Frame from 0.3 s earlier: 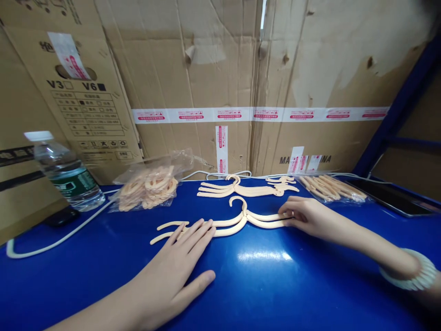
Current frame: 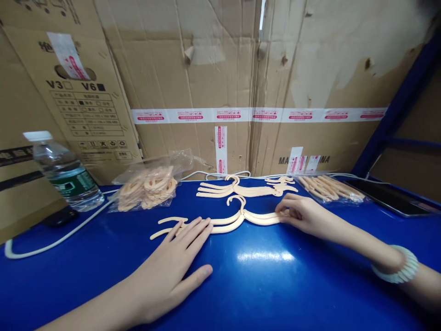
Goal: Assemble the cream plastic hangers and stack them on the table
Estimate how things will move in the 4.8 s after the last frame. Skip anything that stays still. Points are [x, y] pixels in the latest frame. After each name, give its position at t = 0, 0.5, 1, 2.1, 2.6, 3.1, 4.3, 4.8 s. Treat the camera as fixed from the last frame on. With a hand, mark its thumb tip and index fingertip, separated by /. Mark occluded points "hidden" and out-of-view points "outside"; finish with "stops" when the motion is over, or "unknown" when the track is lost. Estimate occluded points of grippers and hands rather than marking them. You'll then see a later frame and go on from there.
right hand: [278, 216]/[277, 217] [294, 195]/[302, 194] [297, 209]/[287, 203] [298, 203]/[305, 206] [295, 206]/[299, 208] [299, 207]/[302, 209] [304, 207]/[307, 206] [304, 190]/[303, 194]

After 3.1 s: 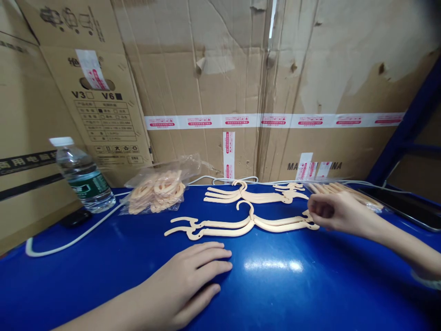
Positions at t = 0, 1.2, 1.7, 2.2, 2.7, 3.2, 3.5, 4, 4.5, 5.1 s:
cream plastic hanger body: [242, 196] [242, 196] [242, 196] [242, 196] [242, 196] [242, 196] [242, 196] [242, 196] [242, 195] [257, 182]
cream hanger end piece: hidden hidden [292, 186] [292, 186] [290, 185] [288, 177] [244, 207] [209, 231] [191, 217] [173, 216]
left hand: [215, 286]/[236, 272] [214, 286]/[239, 272] [214, 286]/[239, 273] [231, 283]/[251, 278] [231, 282]/[253, 283] [231, 283]/[251, 279] [243, 257]/[242, 240] [228, 230]/[221, 243] [218, 223]/[210, 226] [199, 216]/[195, 221]
right hand: [311, 216]/[315, 218] [317, 216]/[320, 215] [316, 198]/[315, 202] [298, 182]/[297, 183] [297, 187]/[297, 186] [301, 178]/[299, 181] [264, 213]/[264, 215] [263, 202]/[259, 202] [260, 201]/[260, 201] [277, 199]/[274, 198]

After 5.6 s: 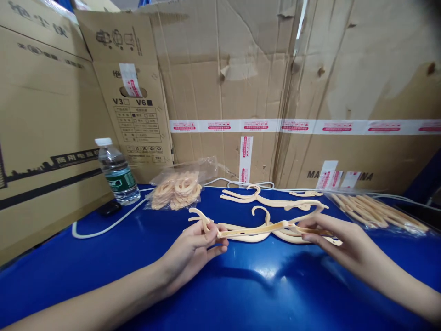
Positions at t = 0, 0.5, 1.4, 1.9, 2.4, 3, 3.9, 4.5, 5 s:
cream plastic hanger body: [286, 224] [282, 234] [285, 205] [270, 230] [273, 236] [273, 231] [272, 226] stops
cream hanger end piece: [204, 221] [202, 220] [196, 221] [194, 246] [202, 236] [205, 230] [208, 225] stops
left hand: [223, 227]/[218, 233] [224, 231]/[213, 237] [222, 228]/[220, 232] [244, 315]/[256, 284] [241, 316]/[255, 280] [238, 296]/[252, 266] [233, 290]/[252, 259] [235, 286]/[252, 256] [236, 292]/[254, 271]
right hand: [305, 235]/[298, 231] [308, 243]/[301, 239] [306, 237]/[302, 235] [297, 248]/[301, 256] [307, 251]/[304, 255] [306, 243]/[302, 245] [304, 236]/[303, 236] [304, 237]/[306, 243] [299, 253]/[302, 263]

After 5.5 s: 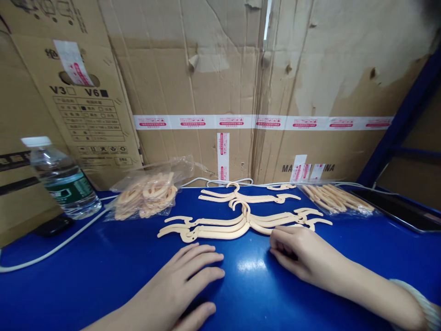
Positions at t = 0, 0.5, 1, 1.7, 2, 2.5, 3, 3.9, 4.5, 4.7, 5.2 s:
cream plastic hanger body: [236, 196] [236, 196] [236, 196] [236, 196] [236, 196] [236, 196] [236, 196] [236, 196] [236, 196] [239, 184] [264, 224]
cream hanger end piece: [282, 188] [282, 188] [282, 188] [282, 188] [282, 188] [282, 188] [279, 188] [235, 263] [206, 239] [203, 232] [158, 247]
left hand: [210, 304]/[226, 278] [210, 303]/[228, 279] [210, 307]/[229, 283] [224, 286]/[228, 278] [220, 282]/[228, 278] [220, 285]/[229, 280] [220, 283]/[228, 279] [236, 265]/[247, 262] [225, 247]/[217, 250] [219, 244]/[216, 244] [196, 245]/[192, 250]
right hand: [279, 250]/[278, 256] [286, 254]/[284, 257] [290, 254]/[284, 254] [277, 246]/[270, 256] [279, 244]/[278, 253] [285, 187]/[279, 189] [273, 189]/[275, 189] [235, 245]/[236, 237] [258, 202]/[256, 202] [261, 195]/[263, 196] [287, 240]/[281, 237]

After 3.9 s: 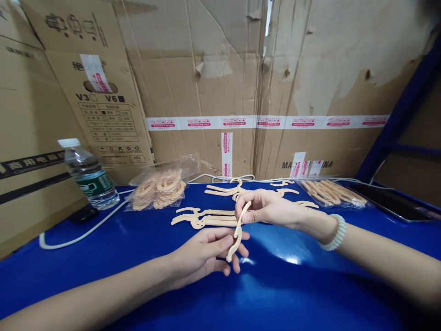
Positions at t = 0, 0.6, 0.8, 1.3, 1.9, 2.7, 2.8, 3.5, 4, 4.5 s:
cream plastic hanger body: [239, 190] [239, 190] [242, 179] [262, 210] [265, 223] [255, 201] [260, 194] [250, 220] [251, 215] [252, 214]
cream hanger end piece: [238, 232] [216, 218] [213, 213] [180, 224] [187, 223] [178, 224] [184, 215] [187, 227] [191, 220] [192, 219]
left hand: [239, 239]/[248, 240] [230, 227]/[223, 232] [225, 225]/[223, 226] [207, 225]/[203, 230] [207, 230]/[200, 235] [207, 225]/[202, 227] [215, 243]/[214, 239] [220, 280]/[231, 245] [218, 273]/[228, 236] [218, 268]/[227, 236]
right hand: [238, 224]/[239, 219] [259, 195]/[257, 195] [262, 189]/[263, 190] [282, 224]/[277, 222] [284, 227]/[285, 230] [278, 223]/[275, 219] [279, 220]/[276, 216] [279, 226]/[278, 230] [281, 219]/[280, 222] [283, 217]/[280, 221]

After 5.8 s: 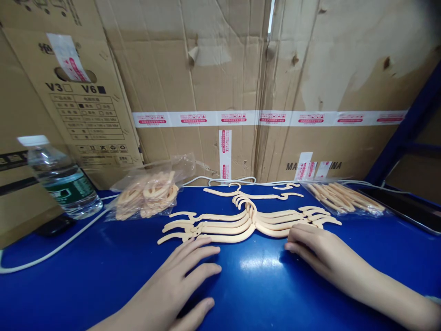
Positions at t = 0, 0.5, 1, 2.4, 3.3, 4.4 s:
cream hanger end piece: [287, 187] [287, 187] [287, 187] [287, 187] [281, 186] [224, 238]
left hand: [205, 295]/[224, 273] [204, 298]/[223, 277] [204, 297]/[226, 282] [228, 301]/[246, 287] [228, 306]/[247, 293] [234, 259]/[226, 269]
right hand: [286, 241]/[294, 255] [297, 258]/[298, 259] [302, 267]/[304, 263] [286, 194]/[295, 205] [275, 188]/[279, 186] [240, 188]/[239, 196]

